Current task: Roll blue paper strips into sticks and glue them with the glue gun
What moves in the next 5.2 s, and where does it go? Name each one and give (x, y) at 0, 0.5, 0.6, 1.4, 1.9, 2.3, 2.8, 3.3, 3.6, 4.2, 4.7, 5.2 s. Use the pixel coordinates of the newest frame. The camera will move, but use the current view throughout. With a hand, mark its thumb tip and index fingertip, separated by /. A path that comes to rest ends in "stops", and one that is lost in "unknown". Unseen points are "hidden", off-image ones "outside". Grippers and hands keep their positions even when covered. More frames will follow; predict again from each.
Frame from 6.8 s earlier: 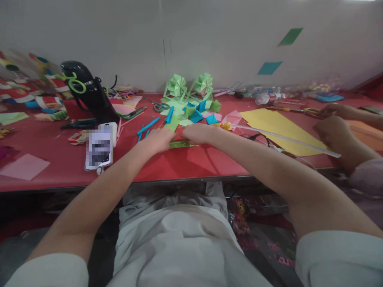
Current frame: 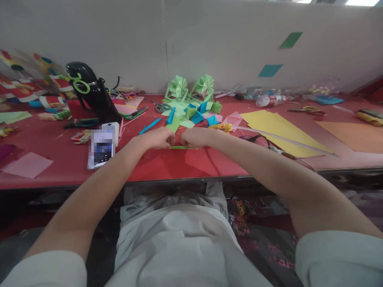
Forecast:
yellow glue gun: (225, 128) (225, 128) (225, 128) (225, 128) (225, 128) (225, 128) (225, 128) (223, 130) (221, 129) (203, 132) (200, 130) (200, 133)
left hand: (168, 147)/(172, 147) (168, 146)/(175, 147) (169, 146)/(176, 147) (177, 155)/(176, 151) (177, 156)/(178, 148) (177, 157)/(182, 144) (177, 158)/(184, 145) (178, 157)/(183, 139) (178, 158)/(183, 132) stops
right hand: (192, 144)/(188, 149) (192, 144)/(188, 149) (193, 145)/(189, 149) (183, 141)/(179, 145) (184, 147)/(179, 146) (187, 147)/(181, 145) (188, 146)/(180, 142) (226, 143)/(231, 138) (217, 136)/(220, 135) (199, 140)/(203, 143) (198, 139)/(200, 141) (198, 142)/(198, 142)

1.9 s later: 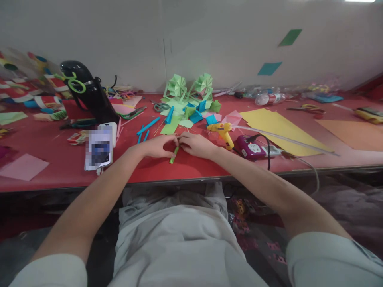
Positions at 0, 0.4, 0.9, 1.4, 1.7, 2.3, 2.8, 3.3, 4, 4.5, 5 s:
yellow glue gun: (224, 130) (224, 130) (224, 130) (223, 130) (220, 128) (202, 132) (199, 131) (199, 134) (197, 144) (197, 148) (196, 152)
left hand: (176, 156)/(177, 148) (176, 157)/(181, 144) (176, 158)/(183, 145) (177, 158)/(182, 139) (177, 158)/(182, 132) (177, 158)/(182, 133) (177, 158)/(182, 134) (177, 158)/(182, 134) stops
right hand: (183, 147)/(178, 146) (186, 146)/(180, 145) (187, 146)/(179, 142) (225, 143)/(230, 137) (216, 135)/(220, 135) (199, 140)/(202, 143) (197, 139)/(199, 140) (197, 142)/(197, 142) (195, 152)/(199, 154) (194, 155)/(197, 157) (194, 161)/(196, 162)

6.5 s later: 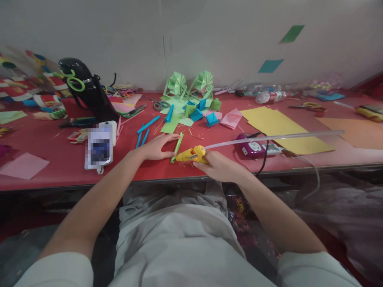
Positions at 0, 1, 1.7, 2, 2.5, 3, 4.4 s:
yellow glue gun: (195, 155) (218, 130) (220, 125) stops
left hand: (176, 155)/(182, 136) (176, 155)/(182, 136) (176, 155)/(182, 136) (176, 155)/(182, 136) (177, 156)/(181, 136) (176, 155)/(180, 135) (169, 149)/(169, 148)
right hand: (195, 162)/(197, 166) (213, 138)/(216, 136) (220, 135)/(226, 127) (216, 138)/(212, 136) (188, 136)/(175, 137) (191, 138)/(180, 139) (192, 142)/(188, 146)

